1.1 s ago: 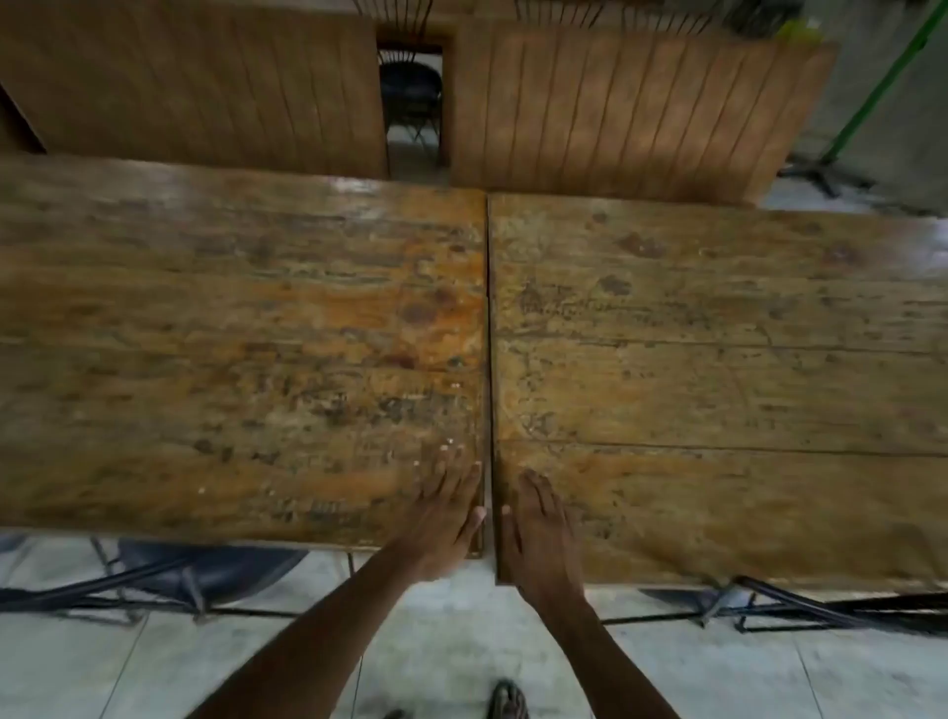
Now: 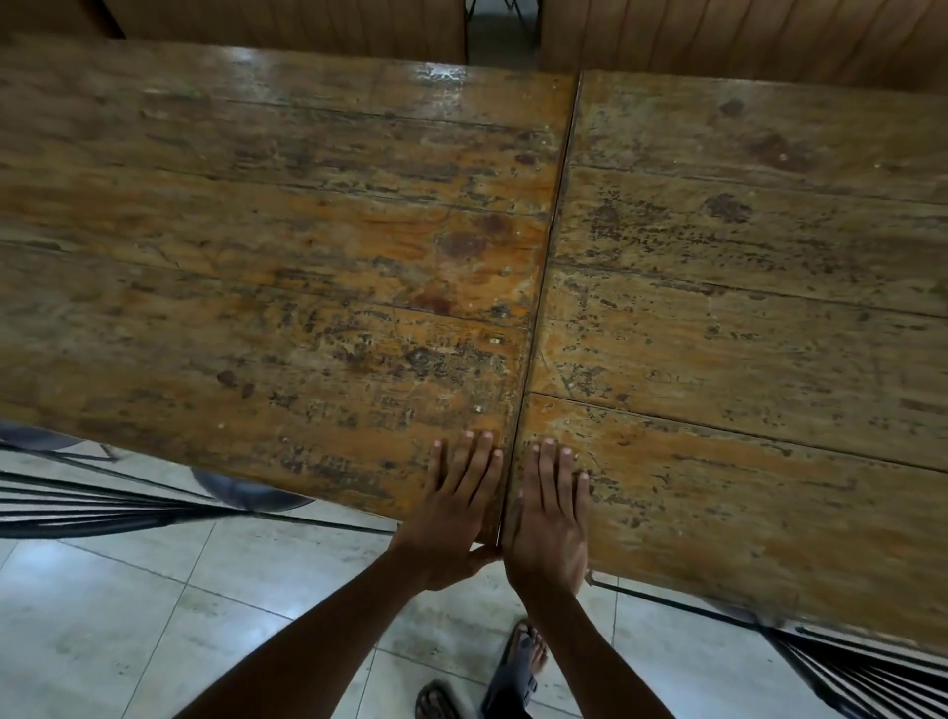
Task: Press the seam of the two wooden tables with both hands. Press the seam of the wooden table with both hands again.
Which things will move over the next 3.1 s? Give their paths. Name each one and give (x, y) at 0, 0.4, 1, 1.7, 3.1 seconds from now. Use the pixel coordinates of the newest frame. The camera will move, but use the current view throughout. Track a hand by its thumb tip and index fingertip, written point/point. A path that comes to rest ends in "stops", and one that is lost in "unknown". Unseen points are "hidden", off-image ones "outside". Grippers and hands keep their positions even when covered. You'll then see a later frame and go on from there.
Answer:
worn wooden table with dark markings: (815, 334) (836, 335) hidden hidden hidden
left hand: (515, 547)/(496, 453) (469, 514)/(459, 419) outside outside outside
right hand: (521, 491)/(542, 451) (482, 477)/(506, 425) outside outside outside

